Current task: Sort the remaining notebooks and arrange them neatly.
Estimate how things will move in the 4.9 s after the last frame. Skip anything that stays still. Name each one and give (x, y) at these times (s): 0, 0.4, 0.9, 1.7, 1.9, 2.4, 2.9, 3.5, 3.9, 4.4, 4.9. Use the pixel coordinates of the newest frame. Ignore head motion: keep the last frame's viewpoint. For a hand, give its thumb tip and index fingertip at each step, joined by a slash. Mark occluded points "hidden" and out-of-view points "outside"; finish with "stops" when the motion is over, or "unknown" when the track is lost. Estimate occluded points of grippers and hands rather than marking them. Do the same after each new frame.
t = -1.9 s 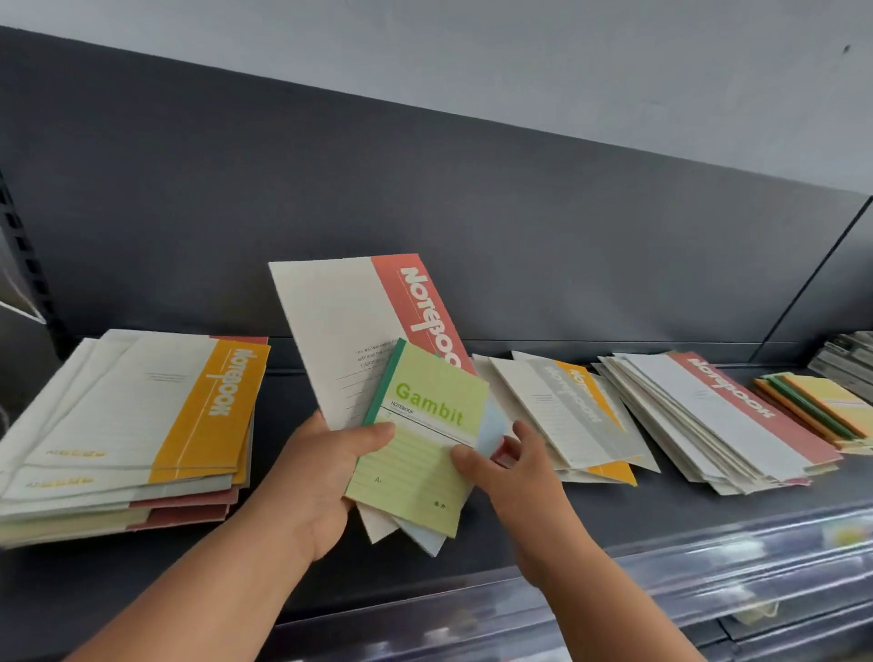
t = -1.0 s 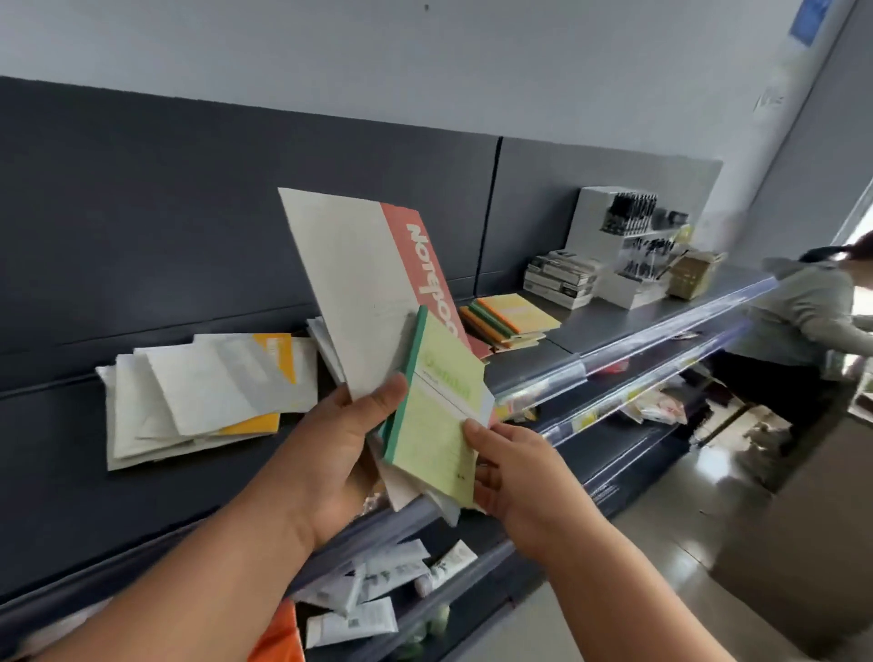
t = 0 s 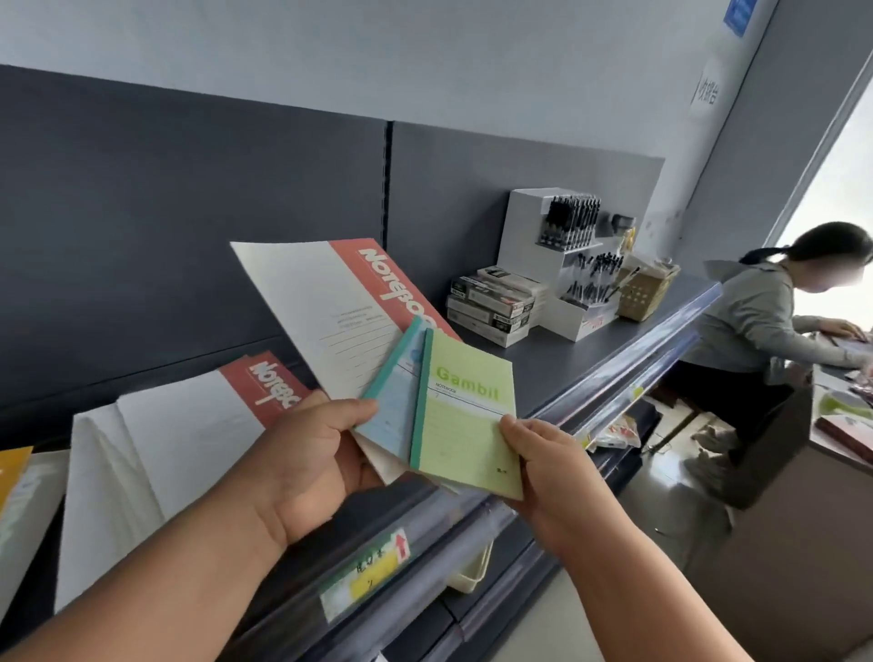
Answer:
small green Gambit notebook: (465, 414) (479, 338) (430, 350) hidden hidden hidden (435, 342) (435, 342) (435, 342) hidden hidden
small blue Gambit notebook: (398, 396) (403, 343) (410, 335) (490, 324) (482, 328) (462, 342) (457, 356) (457, 356) (457, 356) hidden hidden
large white notebook with red band: (348, 334) (302, 309) (221, 332) (302, 317) (307, 316) (274, 339) (303, 354) (281, 397) (235, 413) (268, 416) (268, 416)
left hand: (380, 399)/(395, 366) (344, 352)/(348, 315) (351, 349)/(328, 322) (442, 335)/(409, 310) (424, 321)/(403, 300) (368, 324)/(350, 310) (386, 343)/(372, 334) (391, 407)/(372, 395) (225, 551)/(181, 515) unknown
right hand: (500, 419)/(486, 432) (503, 335)/(495, 342) (448, 326)/(443, 325) (466, 314)/(452, 323) (462, 328)/(452, 319) (443, 327)/(438, 318) (442, 312)/(429, 294) (407, 359)/(389, 360) (330, 394)/(316, 383) outside unknown

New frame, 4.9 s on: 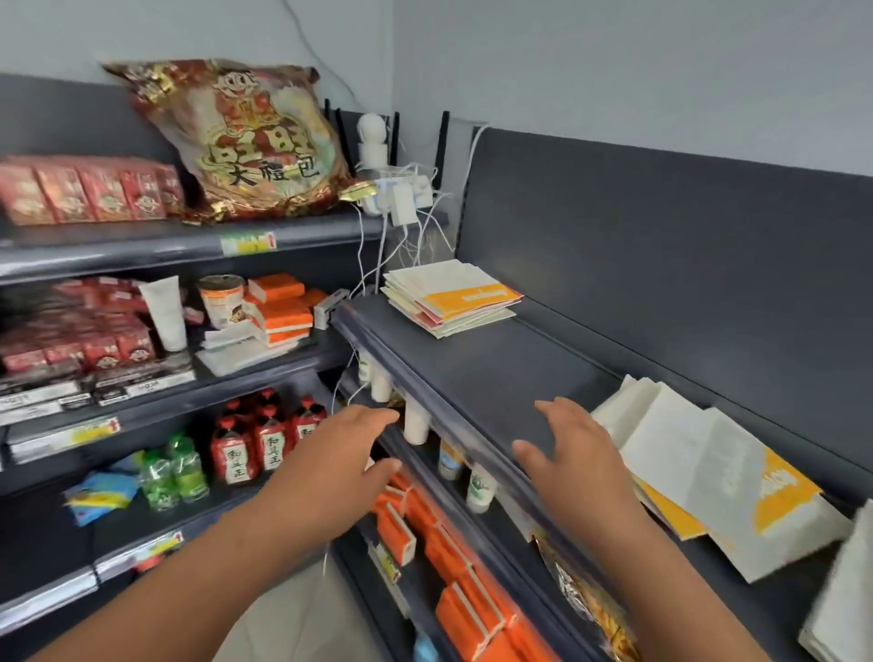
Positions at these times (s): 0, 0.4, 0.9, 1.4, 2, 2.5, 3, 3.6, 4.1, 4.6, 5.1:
bunch of white notebooks with yellow bands: (454, 288) (454, 288) (454, 288) (454, 288) (454, 290) (466, 303) (504, 305) (665, 388) (681, 448) (695, 458) (695, 458)
left hand: (404, 448)/(404, 395) (408, 349)/(405, 312) (413, 291)/(407, 267) (426, 282)/(429, 264) (413, 277)/(441, 269) (434, 291)/(453, 268) (456, 276)/(468, 260) (580, 363)/(598, 357) (612, 391)/(602, 369) (565, 350)/(566, 312) (452, 286)/(456, 262)
right hand: (515, 435)/(536, 394) (480, 353)/(499, 327) (471, 313)/(491, 307) (460, 284)/(469, 300) (467, 307)/(467, 306) (472, 317)/(481, 315) (509, 328)/(511, 311) (682, 435)/(678, 401) (737, 512)/(769, 485) (618, 390)/(643, 374) (488, 314)/(515, 301)

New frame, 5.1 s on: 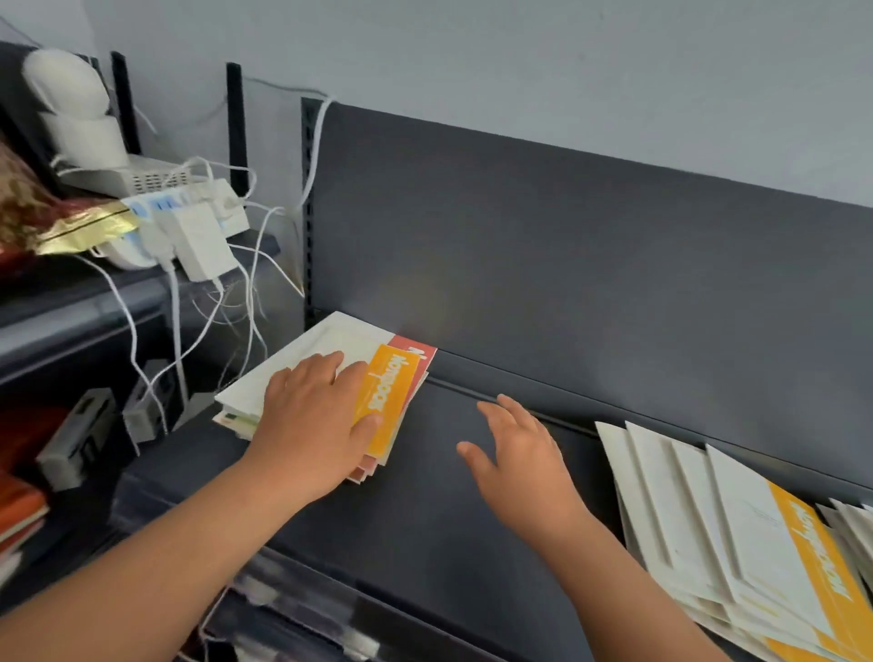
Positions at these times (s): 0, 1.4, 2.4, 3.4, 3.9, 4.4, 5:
white notebook with yellow band: (357, 396) (393, 405) (754, 487) (742, 533) stops
large white notebook with red band: (334, 348) (371, 339) (619, 373) outside outside stops
left hand: (383, 404)/(366, 352) (340, 392)/(320, 387) (574, 420)/(606, 404) outside/(857, 530) (826, 571)/(771, 501) (588, 479)/(555, 414) (318, 396)/(295, 363)
right hand: (460, 437)/(479, 394) (427, 415)/(422, 409) (820, 535)/(815, 509) outside outside (689, 504)/(697, 459) (412, 410)/(439, 396)

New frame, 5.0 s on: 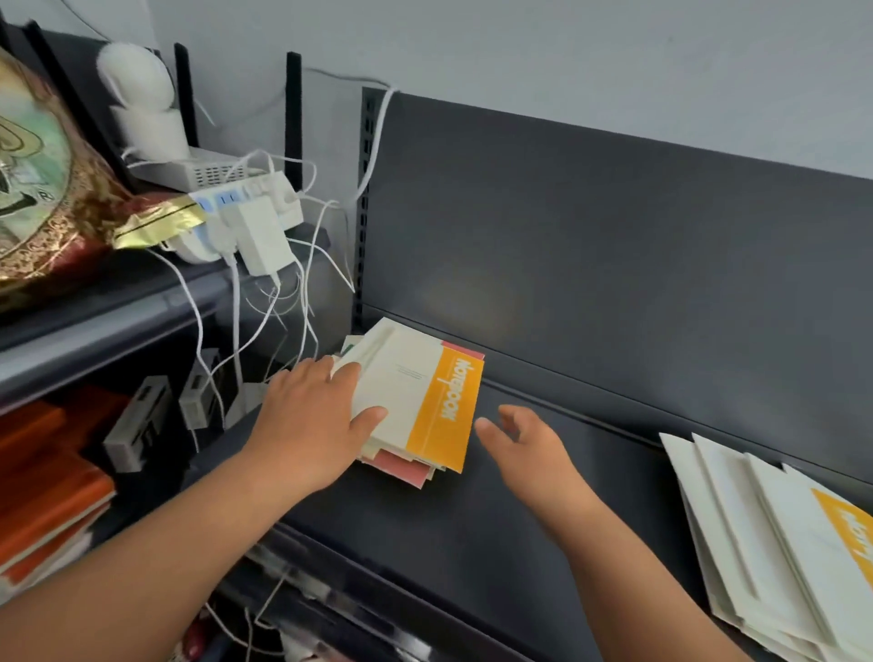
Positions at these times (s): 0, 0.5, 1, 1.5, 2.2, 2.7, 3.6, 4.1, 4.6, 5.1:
bunch of white notebooks with yellow bands: (409, 396) (433, 401) (503, 381) (681, 446) (786, 537) (802, 532) stops
small beige Gambit notebook: hidden hidden (349, 396) (349, 396) (349, 396) (349, 396) (382, 414) (366, 395) (381, 417) (396, 430)
white notebook with gray band: hidden hidden (413, 372) (413, 372) (413, 372) (413, 372) (413, 372) (440, 394) (428, 380) (438, 388)
left hand: (384, 399)/(358, 363) (405, 414)/(385, 374) (436, 378)/(422, 349) (620, 455)/(632, 428) (766, 532)/(714, 458) (639, 492)/(599, 420) (369, 403)/(372, 345) (355, 363)/(335, 357) (357, 369)/(336, 369) (359, 382)/(356, 365)
right hand: (478, 416)/(500, 401) (466, 417)/(466, 417) (541, 412)/(534, 392) (765, 504)/(767, 480) outside (716, 517)/(706, 463) (427, 423)/(450, 399) (438, 423)/(444, 427) (432, 408)/(437, 410) (434, 434)/(447, 432)

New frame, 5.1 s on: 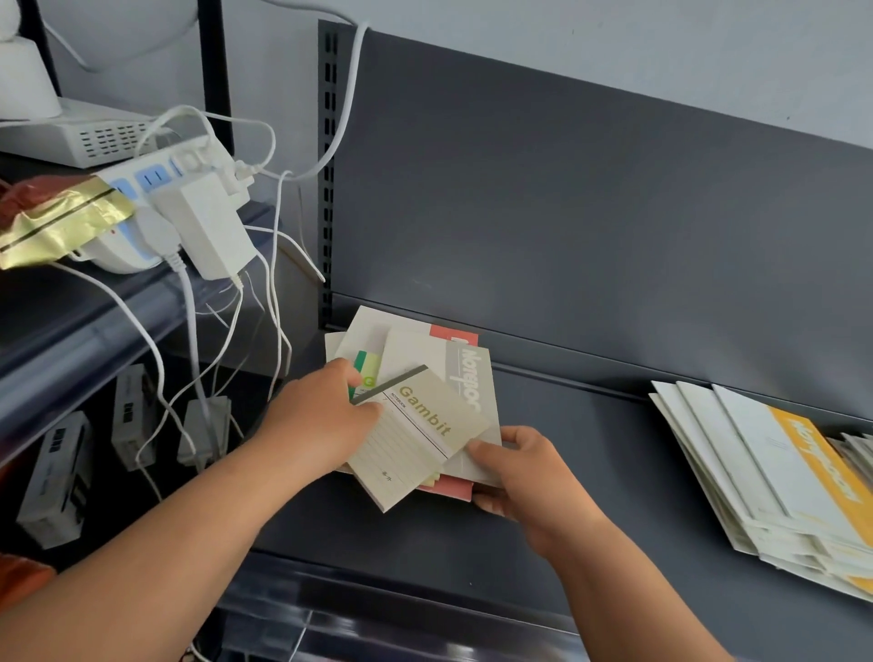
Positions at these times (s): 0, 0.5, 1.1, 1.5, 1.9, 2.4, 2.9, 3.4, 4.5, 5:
small beige Gambit notebook: (409, 434) (474, 456) (728, 510) outside outside outside outside outside hidden outside
white notebook with gray band: (443, 379) (502, 399) (722, 407) outside outside outside outside outside outside outside
pair of green and orange Gambit notebooks: (368, 371) (497, 506) (675, 417) outside outside outside outside outside outside outside
left hand: (377, 395)/(363, 374) (451, 422)/(452, 401) (685, 447)/(709, 480) outside outside outside outside outside outside outside
right hand: (468, 438)/(477, 431) (517, 455)/(515, 447) (789, 512)/(777, 490) outside outside outside outside outside outside outside

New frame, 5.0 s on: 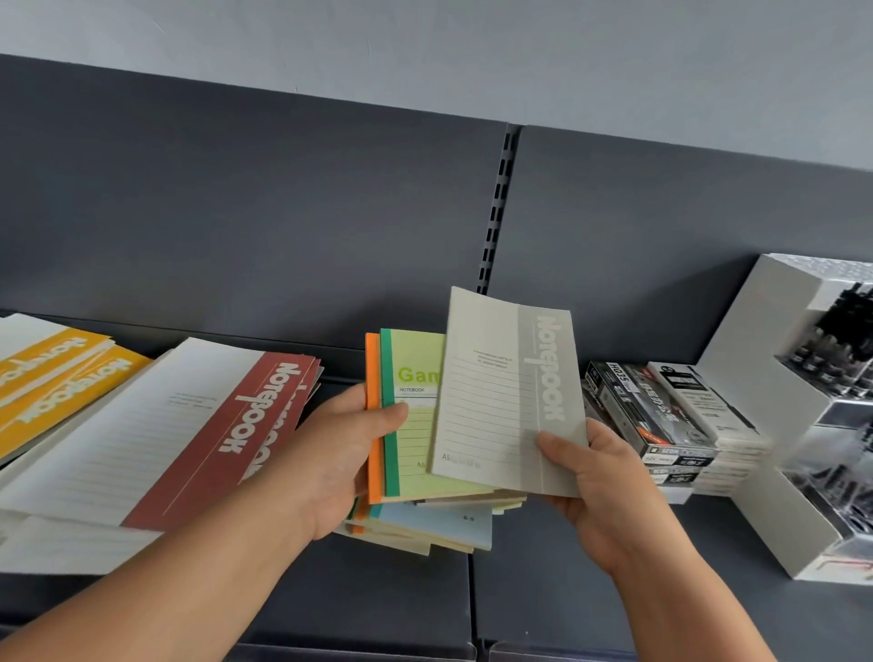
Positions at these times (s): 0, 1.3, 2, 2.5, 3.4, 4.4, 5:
white notebook with gray band: (510, 393) (502, 419) (364, 391) outside outside (10, 378) (10, 378)
left hand: (405, 408)/(421, 390) (403, 429)/(373, 382) (161, 519)/(134, 424) outside outside outside outside
right hand: (533, 436)/(531, 413) (552, 434)/(542, 439) (401, 436)/(378, 433) outside outside outside outside

